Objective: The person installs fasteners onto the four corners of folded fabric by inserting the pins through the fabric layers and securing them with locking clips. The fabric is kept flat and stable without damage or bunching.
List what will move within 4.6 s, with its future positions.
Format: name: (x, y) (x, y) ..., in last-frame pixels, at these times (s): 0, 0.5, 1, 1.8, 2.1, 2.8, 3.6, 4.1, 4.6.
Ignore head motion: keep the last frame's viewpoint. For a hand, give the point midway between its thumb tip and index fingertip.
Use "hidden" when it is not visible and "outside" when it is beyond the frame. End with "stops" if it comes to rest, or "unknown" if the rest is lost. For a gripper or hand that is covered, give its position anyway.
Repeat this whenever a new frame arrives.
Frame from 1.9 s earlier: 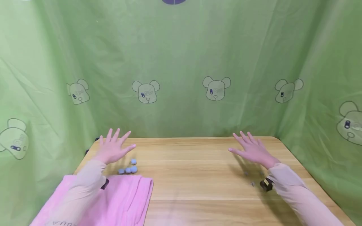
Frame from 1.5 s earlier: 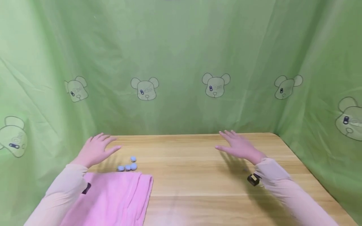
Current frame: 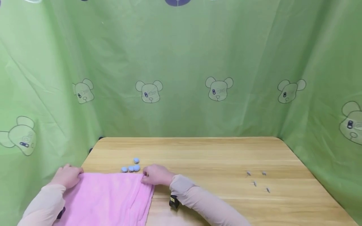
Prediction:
pink folded fabric: (104, 201) (104, 200) (112, 200) (154, 199) (170, 198) (200, 189) (199, 179) stops
left hand: (93, 174) (90, 172) (98, 173) (133, 172) (148, 171) (174, 162) (177, 151) (189, 154) (216, 178)
right hand: (153, 179) (154, 178) (162, 181) (203, 177) (218, 175) (239, 159) (235, 153) (253, 160) (257, 172)

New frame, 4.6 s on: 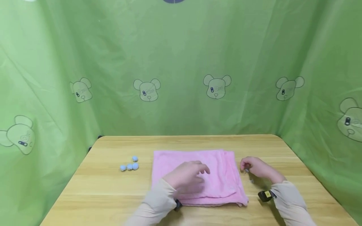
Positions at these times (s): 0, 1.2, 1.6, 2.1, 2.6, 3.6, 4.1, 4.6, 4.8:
small fastener pin: (247, 171) (242, 176) (242, 175) (237, 165) (219, 168) hidden hidden hidden hidden
left hand: (214, 176) (224, 184) (223, 177) (218, 166) (214, 161) (220, 163) (222, 164) (194, 153) (176, 152)
right hand: (255, 169) (250, 175) (249, 175) (244, 164) (227, 168) (222, 161) (221, 161) (221, 164) (222, 164)

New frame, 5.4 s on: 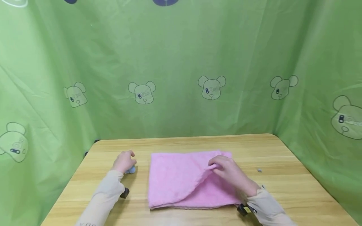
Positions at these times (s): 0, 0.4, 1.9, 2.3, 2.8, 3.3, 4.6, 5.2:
round blue locking cap: (132, 161) (132, 160) (183, 149) (196, 154) (202, 160) (203, 161) (206, 164) (206, 162)
left hand: (145, 158) (144, 162) (193, 145) (204, 151) (211, 158) (211, 159) (214, 163) (214, 165)

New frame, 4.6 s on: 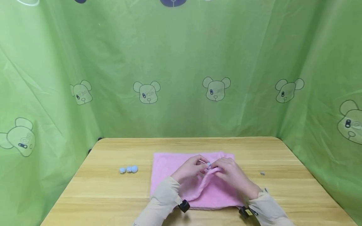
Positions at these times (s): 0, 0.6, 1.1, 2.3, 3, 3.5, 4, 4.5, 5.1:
small fastener pin: (266, 190) (266, 190) (266, 190) (266, 190) (266, 190) (267, 190) (266, 191) (265, 182) (236, 168)
round blue locking cap: (209, 165) (209, 163) hidden (187, 159) stops
left hand: (217, 164) (217, 166) (221, 171) (188, 156) (212, 160) (235, 199) (237, 200) (232, 183) (220, 161)
right hand: (219, 170) (220, 168) (220, 169) (271, 177) (274, 190) (273, 192) (273, 192) (270, 183) (245, 168)

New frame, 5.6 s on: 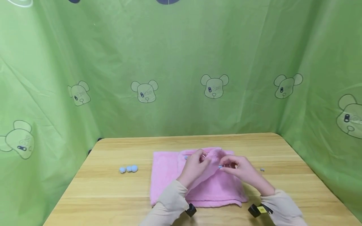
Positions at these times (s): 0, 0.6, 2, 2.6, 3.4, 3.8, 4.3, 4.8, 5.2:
round blue locking cap: (135, 168) (135, 168) (135, 168) (135, 168) (136, 167) (141, 161) (165, 148) (192, 147) (204, 153)
left hand: (218, 158) (222, 158) (207, 159) (155, 163) (147, 166) (153, 160) (176, 147) (203, 145) (214, 152)

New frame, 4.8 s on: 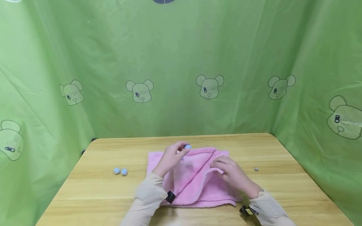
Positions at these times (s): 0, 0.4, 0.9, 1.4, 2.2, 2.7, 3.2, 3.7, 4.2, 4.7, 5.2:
small fastener pin: hidden hidden hidden hidden hidden hidden hidden (210, 169) (192, 152) hidden hidden
round blue locking cap: (187, 147) (199, 153) (204, 159) (206, 161) (207, 164) (207, 163) (209, 162) (200, 158) (191, 155) (183, 151) (183, 151)
left hand: (199, 146) (209, 152) (214, 158) (215, 160) (216, 164) (211, 155) (218, 169) (214, 164) (195, 150) (183, 152) (181, 150)
right hand: (219, 168) (218, 168) (217, 169) (218, 169) (218, 168) (218, 168) (219, 168) (222, 163) (250, 153) (260, 166) (265, 170)

